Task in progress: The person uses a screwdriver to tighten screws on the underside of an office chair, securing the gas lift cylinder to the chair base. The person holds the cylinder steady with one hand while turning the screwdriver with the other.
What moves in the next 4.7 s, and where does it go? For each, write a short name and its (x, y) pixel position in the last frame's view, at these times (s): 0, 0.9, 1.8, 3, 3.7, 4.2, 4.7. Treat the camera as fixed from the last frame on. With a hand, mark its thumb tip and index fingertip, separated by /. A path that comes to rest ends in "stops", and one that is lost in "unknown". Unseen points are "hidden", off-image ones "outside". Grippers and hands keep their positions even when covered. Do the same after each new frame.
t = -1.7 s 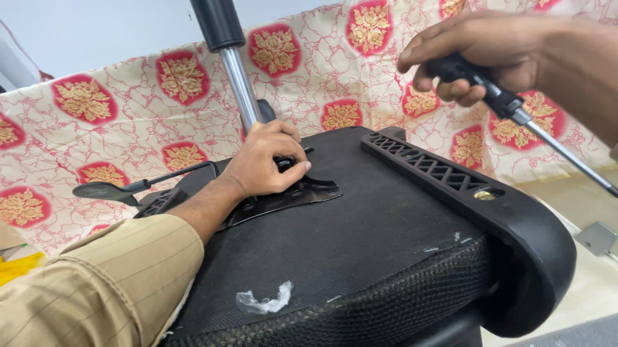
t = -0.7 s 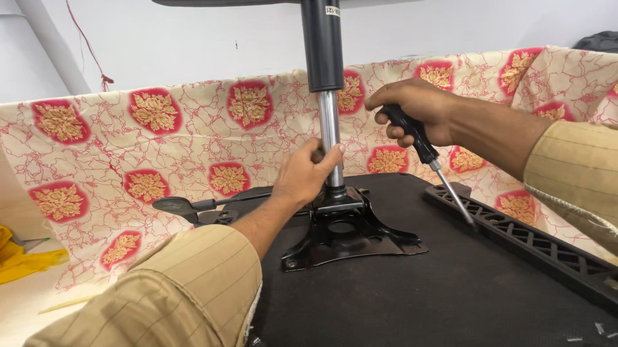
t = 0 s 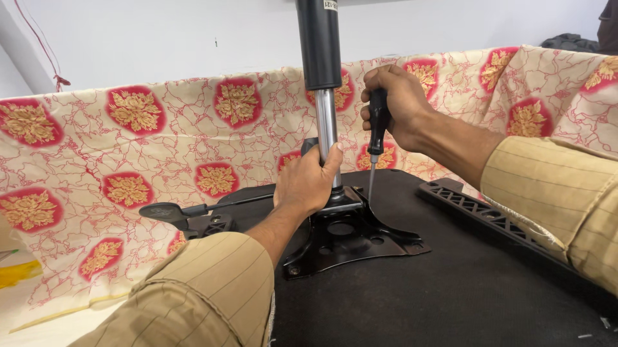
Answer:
black-handled screwdriver: (376, 144) (368, 126) (356, 135) (352, 138) (351, 138) (340, 139) (347, 141)
left hand: (340, 146)/(330, 158) (344, 149)/(333, 161) (344, 149)/(335, 158) (339, 151)/(327, 176) (336, 152)/(325, 177) (341, 142)/(341, 152) (344, 105)/(338, 117)
right hand: (372, 85)/(371, 83) (368, 67)/(364, 77) (348, 83)/(347, 89) (344, 86)/(344, 92) (343, 84)/(340, 96) (327, 85)/(323, 93) (338, 86)/(337, 100)

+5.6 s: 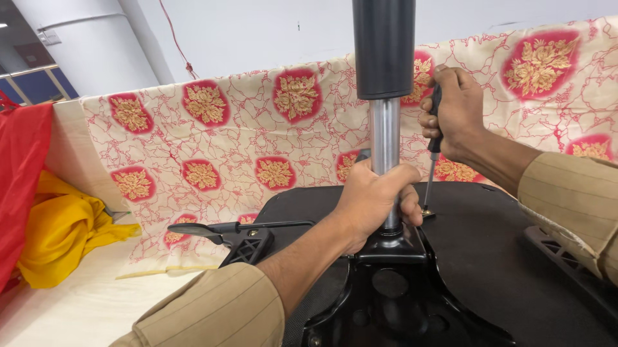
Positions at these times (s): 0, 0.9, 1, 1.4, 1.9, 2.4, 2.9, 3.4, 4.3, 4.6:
black-handled screwdriver: (435, 145) (430, 145) (426, 144) (428, 144) (420, 145) (427, 141) (425, 141) (425, 141) (428, 144) (417, 144)
left hand: (419, 170)/(412, 178) (416, 173)/(405, 181) (416, 173)/(403, 181) (416, 170)/(403, 181) (413, 176)/(405, 183) (411, 172)/(397, 179) stops
right hand: (437, 72)/(434, 82) (429, 63)/(424, 83) (427, 64)/(423, 84) (425, 59)/(424, 84) (411, 71)/(406, 86) (430, 63)/(423, 78) (418, 63)/(412, 81) (430, 65)/(417, 76) (431, 55)/(424, 83) (402, 61)/(402, 84)

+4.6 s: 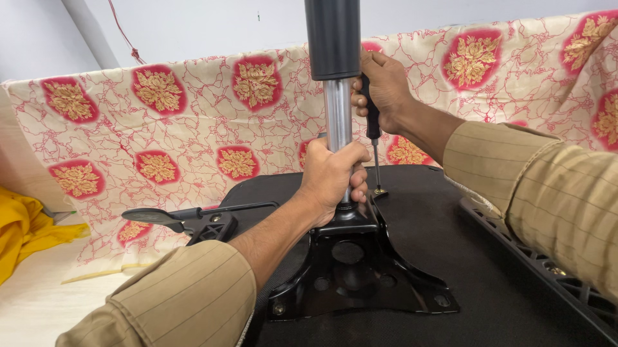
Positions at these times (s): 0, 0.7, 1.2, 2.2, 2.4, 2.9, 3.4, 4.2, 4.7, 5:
left hand: (367, 152)/(359, 158) (368, 152)/(358, 158) (367, 153)/(359, 158) (359, 118)/(350, 162) (356, 118)/(357, 153) (356, 116)/(350, 158) (357, 116)/(352, 158) (361, 118)/(354, 160) stops
right hand: (359, 50)/(360, 72) (371, 44)/(365, 69) (368, 41)/(371, 73) (380, 38)/(381, 71) (361, 44)/(358, 74) (372, 43)/(367, 71) (380, 39)/(378, 68) (359, 53)/(358, 75) (356, 53)/(356, 73) (374, 44)/(361, 66)

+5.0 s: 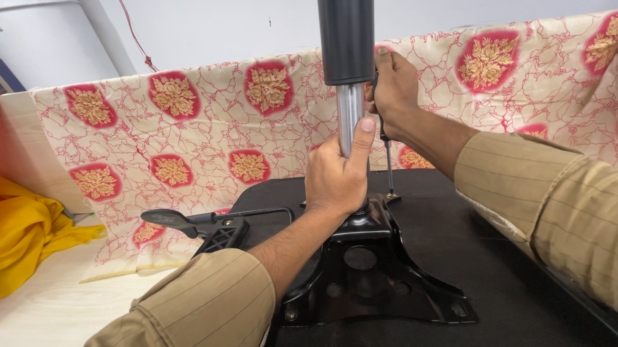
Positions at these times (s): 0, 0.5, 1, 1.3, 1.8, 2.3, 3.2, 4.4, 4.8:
black-handled screwdriver: (384, 134) (381, 136) (390, 139) (386, 134) (378, 135) (384, 149) (388, 132) stops
left hand: (371, 122)/(365, 168) (370, 121)/(371, 156) (372, 122)/(362, 170) stops
right hand: (382, 47)/(369, 70) (352, 62)/(356, 82) (381, 53)/(372, 73) (376, 51)/(376, 78) (357, 58)/(350, 76) (355, 69)/(360, 82) (381, 60)/(377, 74) (387, 51)/(377, 75) (382, 47)/(382, 74)

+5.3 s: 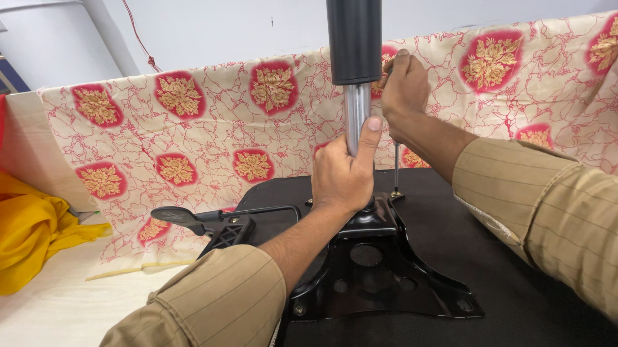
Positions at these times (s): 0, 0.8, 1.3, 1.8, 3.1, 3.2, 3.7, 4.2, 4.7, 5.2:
left hand: (377, 120)/(369, 166) (377, 121)/(368, 163) (377, 121)/(374, 154) (377, 123)/(367, 167) stops
right hand: (402, 47)/(386, 72) (390, 56)/(377, 72) (383, 52)/(380, 82) (413, 55)/(402, 73) (398, 61)/(389, 76) (391, 64)/(381, 76) (398, 64)/(387, 73) (398, 61)/(389, 74) (389, 52)/(386, 79) (389, 52)/(382, 81)

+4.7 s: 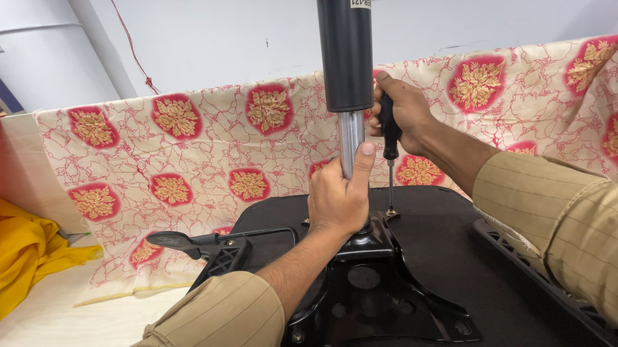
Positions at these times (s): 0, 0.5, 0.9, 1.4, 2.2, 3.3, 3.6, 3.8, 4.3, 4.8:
right hand: (381, 73)/(379, 98) (381, 73)/(375, 100) (385, 66)/(383, 93) (396, 66)/(384, 91) (358, 84)/(353, 95) (377, 75)/(370, 96) (384, 71)/(381, 97) (375, 73)/(378, 98) (373, 81)/(371, 93) (363, 79)/(358, 97)

